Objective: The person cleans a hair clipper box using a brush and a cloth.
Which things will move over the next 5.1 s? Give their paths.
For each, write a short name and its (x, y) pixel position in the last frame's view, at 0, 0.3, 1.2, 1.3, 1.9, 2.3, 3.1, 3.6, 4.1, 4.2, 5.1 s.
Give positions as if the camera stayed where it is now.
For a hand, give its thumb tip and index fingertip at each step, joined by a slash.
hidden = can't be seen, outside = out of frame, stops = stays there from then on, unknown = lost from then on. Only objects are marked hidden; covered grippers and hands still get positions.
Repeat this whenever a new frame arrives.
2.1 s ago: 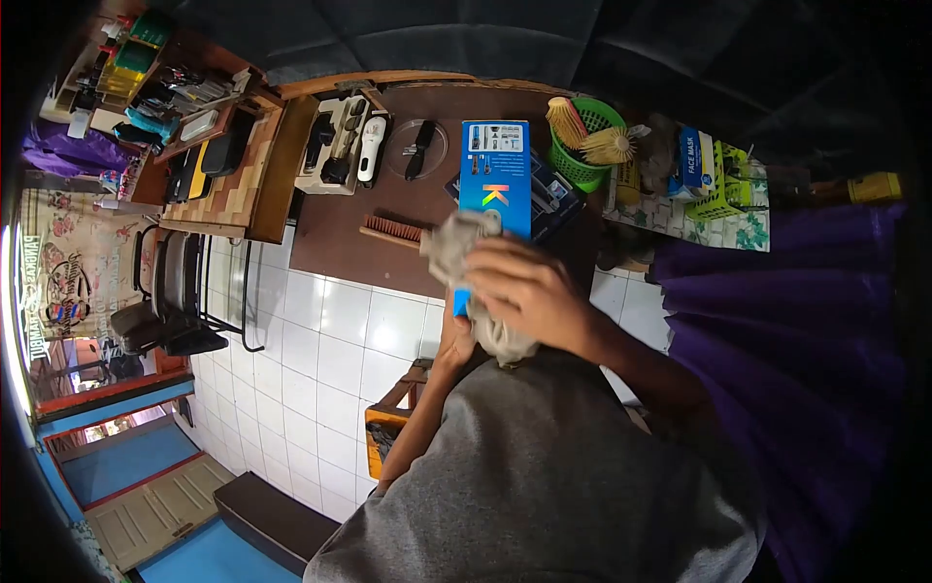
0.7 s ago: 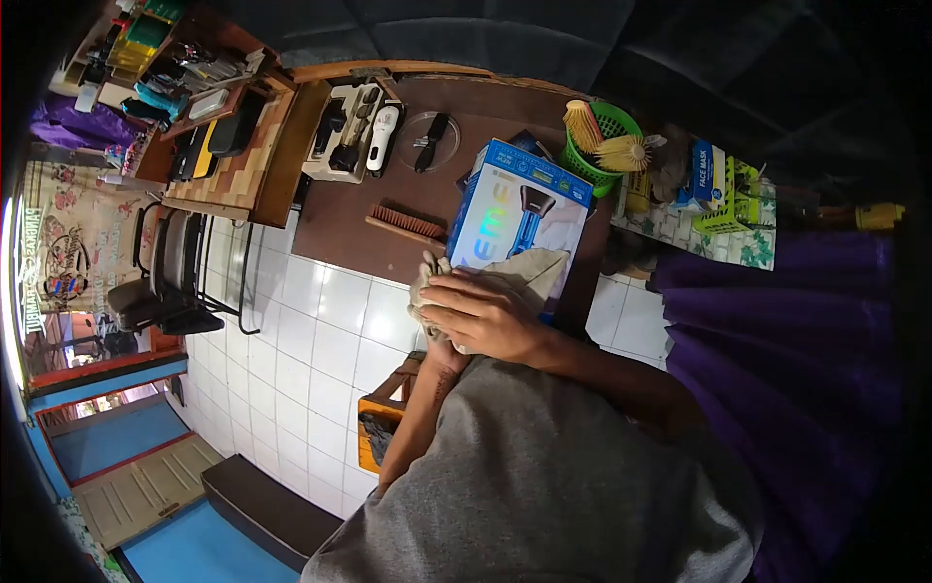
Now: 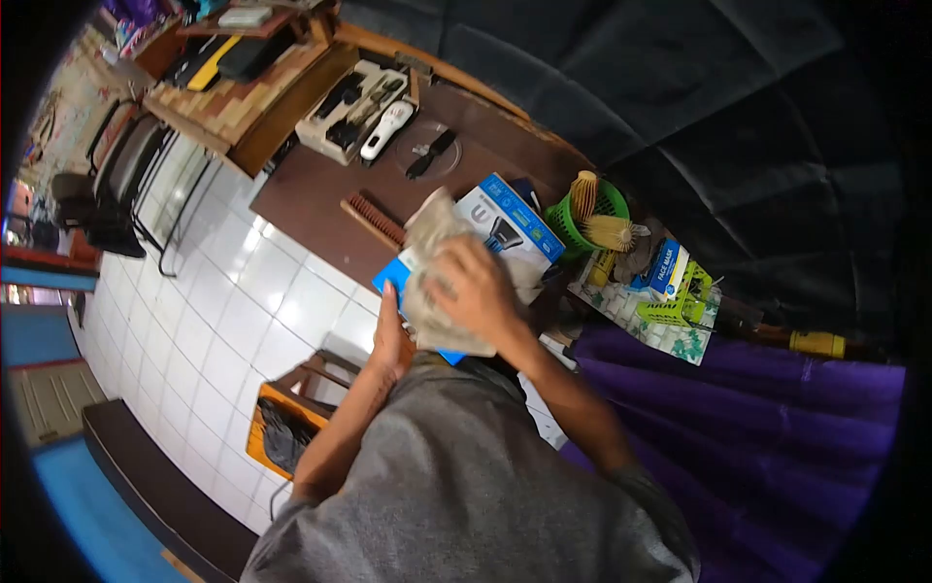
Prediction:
beige cleaning cloth: (449, 274) (473, 288) (492, 277) (455, 295) (504, 271) (431, 323) (473, 294) (424, 327) (470, 288) (418, 324) (444, 317)
left hand: (385, 286)/(416, 289) (381, 284)/(373, 281) (375, 287)/(390, 280) (380, 290)/(395, 283) (371, 288)/(396, 281) (368, 291)/(402, 286) (375, 291)/(396, 284) (387, 298)/(396, 277) (377, 290)/(394, 285) stops
right hand: (434, 278)/(442, 259) (471, 249)/(476, 209) (490, 227)/(499, 198) (445, 268)/(447, 234) (504, 226)/(515, 200) (439, 303)/(432, 269) (483, 259)/(483, 229) (402, 324)/(388, 299) (453, 258)/(451, 224) (410, 305)/(399, 270) (459, 300)/(453, 269)

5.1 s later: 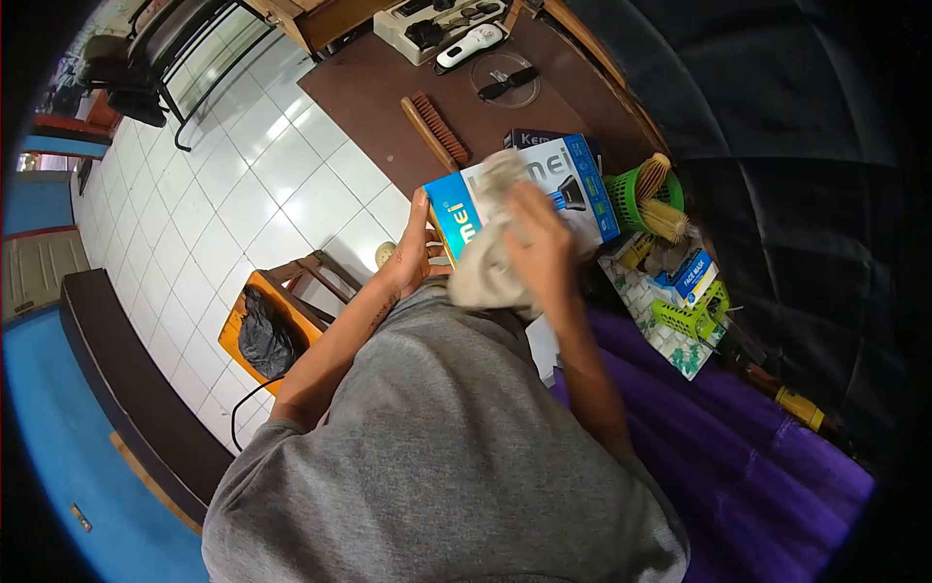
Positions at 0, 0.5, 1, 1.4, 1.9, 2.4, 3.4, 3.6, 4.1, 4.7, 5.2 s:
blue and white Kemei clipper box: (520, 210) (521, 208) (521, 211) (523, 212) (531, 202) (541, 219) (524, 183) (525, 190) (529, 183) (525, 177) (536, 174)
beige cleaning cloth: (491, 240) (466, 259) (538, 229) (556, 248) (494, 259) (547, 195) (483, 218) (591, 165) (530, 158) (466, 198) (497, 158)
left hand: (422, 196)/(435, 200) (445, 203)/(434, 189) (465, 212)/(429, 188) (476, 225)/(434, 191) (474, 218)/(454, 204) (458, 217)/(501, 246) (434, 214)/(481, 240) (437, 206)/(493, 242) (432, 200)/(494, 242) (418, 198)/(484, 231) (439, 193)/(496, 231)
right hand: (511, 228)/(516, 194) (473, 273)/(467, 234) (543, 237)/(551, 203) (569, 250)/(583, 220) (510, 291)/(513, 258) (534, 243)/(552, 200) (509, 226)/(502, 209) (602, 147)/(605, 133) (538, 182)/(542, 164) (481, 223)/(476, 202) (508, 190)/(510, 173)

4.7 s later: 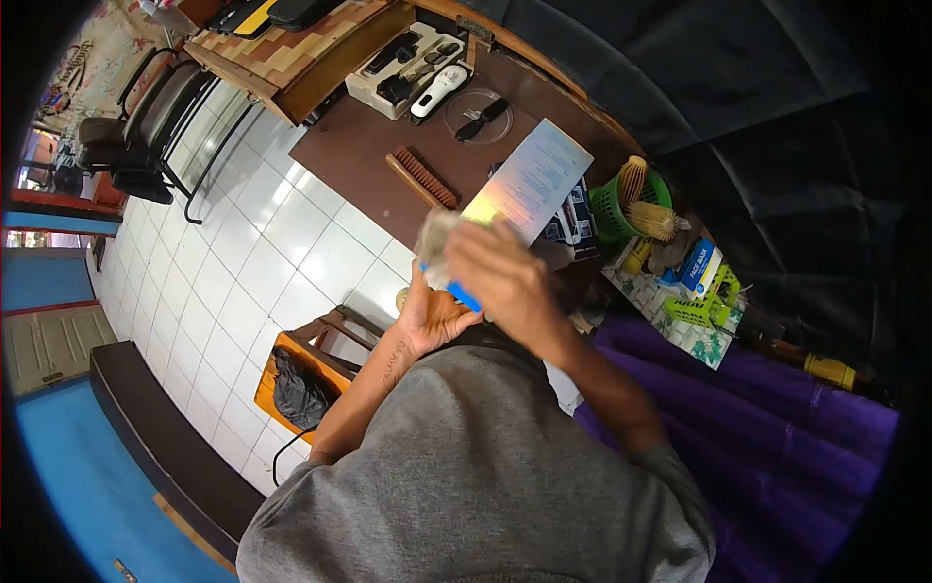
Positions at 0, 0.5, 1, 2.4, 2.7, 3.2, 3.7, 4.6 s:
blue and white Kemei clipper box: (507, 211) (515, 206) (513, 210) (512, 226) (510, 218) (498, 199) (504, 248) (496, 237)
beige cleaning cloth: (447, 246) (467, 205) (552, 156) (546, 142) (490, 184) (448, 212) (517, 243) (438, 279)
left hand: (412, 250)/(478, 269) (429, 242)/(489, 267) (425, 244)/(487, 272) (426, 249)/(476, 268) (462, 291)/(439, 264) (483, 290)/(416, 237) (440, 252)/(416, 233) (409, 263)/(424, 246)
right hand: (464, 266)/(456, 248) (483, 232)/(482, 215) (552, 148)/(554, 137) (553, 160)/(553, 142) (507, 211)/(508, 189) (471, 236)/(466, 215) (475, 232)/(475, 200) (433, 296)/(412, 271)

